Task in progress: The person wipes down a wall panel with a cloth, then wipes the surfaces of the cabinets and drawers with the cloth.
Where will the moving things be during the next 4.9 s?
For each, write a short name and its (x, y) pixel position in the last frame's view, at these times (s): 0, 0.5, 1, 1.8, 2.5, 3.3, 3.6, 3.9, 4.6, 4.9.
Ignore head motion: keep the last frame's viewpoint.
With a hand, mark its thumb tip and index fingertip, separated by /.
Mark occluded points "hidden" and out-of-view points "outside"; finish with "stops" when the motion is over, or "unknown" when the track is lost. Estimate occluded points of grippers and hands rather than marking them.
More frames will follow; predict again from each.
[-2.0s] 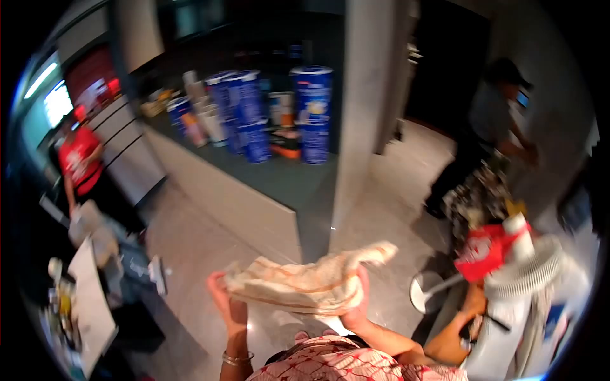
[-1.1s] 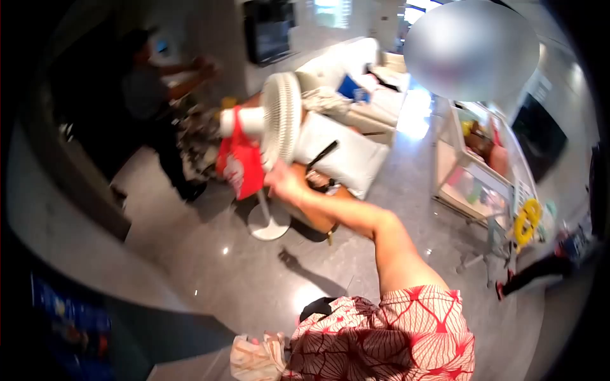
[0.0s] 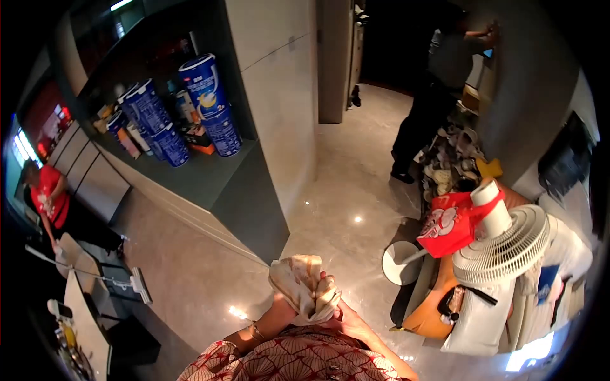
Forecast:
beige cloth with orange stripes: (304, 287) (281, 265) (267, 250) (294, 228) (290, 224) (298, 216) (307, 216) (309, 206) (253, 47) outside
left hand: (285, 301)/(280, 297) (274, 284)/(266, 284) (273, 244)/(259, 241) (306, 206)/(296, 203) (296, 228)/(285, 218) (291, 225)/(280, 217) (297, 219)/(289, 211) (302, 210)/(295, 199) (251, 50)/(224, 31) outside
right hand: (327, 322)/(330, 295) (314, 277)/(311, 268) (306, 250)/(300, 246) (318, 233)/(311, 232) (323, 224)/(317, 224) (342, 198)/(335, 192) (346, 198)/(340, 199) (354, 186)/(348, 182) (347, 45)/(345, 32) outside

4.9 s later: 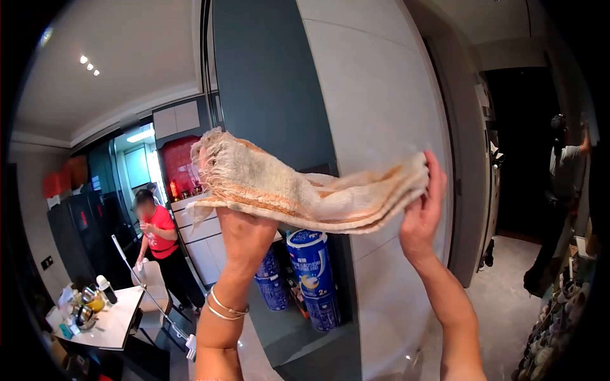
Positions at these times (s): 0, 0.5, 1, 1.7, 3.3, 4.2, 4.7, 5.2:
beige cloth with orange stripes: (300, 195) (306, 155) (281, 56) (376, 205) hidden (405, 124) (389, 225) (392, 249)
left hand: (283, 198)/(250, 162) (266, 161)/(253, 134) (257, 62)/(255, 52) (364, 214)/(354, 179) (419, 116)/(410, 104) (406, 147)/(401, 138) (393, 237)/(383, 224) (391, 279)/(379, 264)
right hand: (408, 192)/(428, 156) (334, 161)/(330, 139) (309, 55)/(308, 42) (386, 219)/(375, 199) (429, 113)/(429, 103) (408, 132)/(404, 120) (397, 228)/(390, 217) (399, 240)/(394, 233)

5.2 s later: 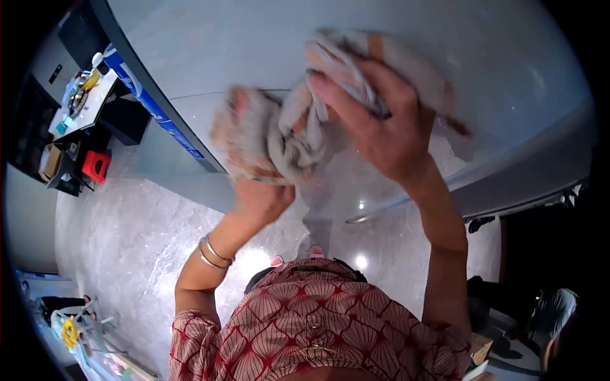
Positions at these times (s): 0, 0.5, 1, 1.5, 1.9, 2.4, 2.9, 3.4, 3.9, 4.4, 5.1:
beige cloth with orange stripes: (310, 114) (369, 173) (324, 193) (285, 174) (379, 194) (515, 157) hidden (522, 122) hidden hidden hidden
left hand: (280, 162)/(270, 122) (338, 196)/(362, 176) (298, 209)/(304, 188) (276, 184)/(257, 166) (356, 202)/(377, 189) (498, 162)/(529, 151) unknown
right hand: (333, 110)/(313, 84) (342, 188)/(367, 142) (330, 199)/(328, 182) (283, 180)/(281, 157) (373, 204)/(372, 188) (487, 157)/(518, 140) unknown

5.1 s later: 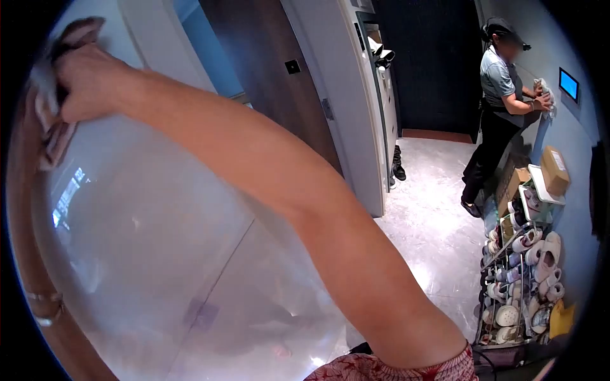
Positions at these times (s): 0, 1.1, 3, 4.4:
beige cloth with orange stripes: (50, 95) hidden hidden (264, 349)

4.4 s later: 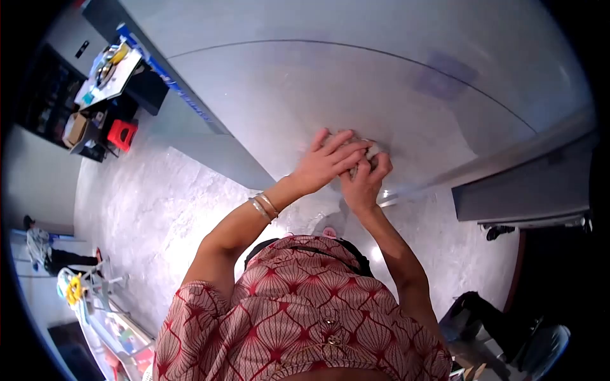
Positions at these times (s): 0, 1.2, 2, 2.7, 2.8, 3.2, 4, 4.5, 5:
beige cloth with orange stripes: (364, 152) (278, 151) hidden outside hidden hidden (562, 69) (464, 162) (394, 179)
left hand: (341, 165)/(359, 153) (278, 166)/(269, 145) unknown
right hand: (345, 163)/(360, 149) (286, 166)/(279, 157) unknown

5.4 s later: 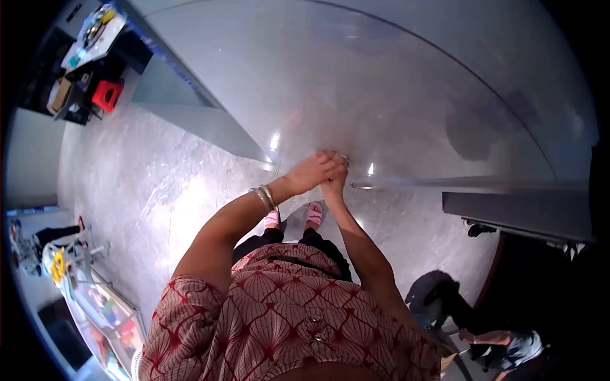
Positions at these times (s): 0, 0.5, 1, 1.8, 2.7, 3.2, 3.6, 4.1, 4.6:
beige cloth with orange stripes: (338, 159) (283, 149) (279, 142) (127, 138) (133, 85) (168, 55) (134, 81) (171, 40) (165, 53)
left hand: (326, 176)/(343, 166) (283, 162)/(271, 148) (273, 142)/(270, 139) (115, 152)/(128, 138) (134, 92)/(127, 65) (175, 39)/(174, 19) (141, 100)/(133, 74) (172, 21)/(175, 11) (173, 45)/(171, 26)
right hand: (316, 165)/(325, 155) (281, 159)/(285, 145) (278, 155)/(280, 144) (139, 152)/(141, 137) (140, 90)/(141, 74) (172, 38)/(168, 27) (126, 100)/(134, 73) (166, 24)/(178, 9) (157, 47)/(175, 26)

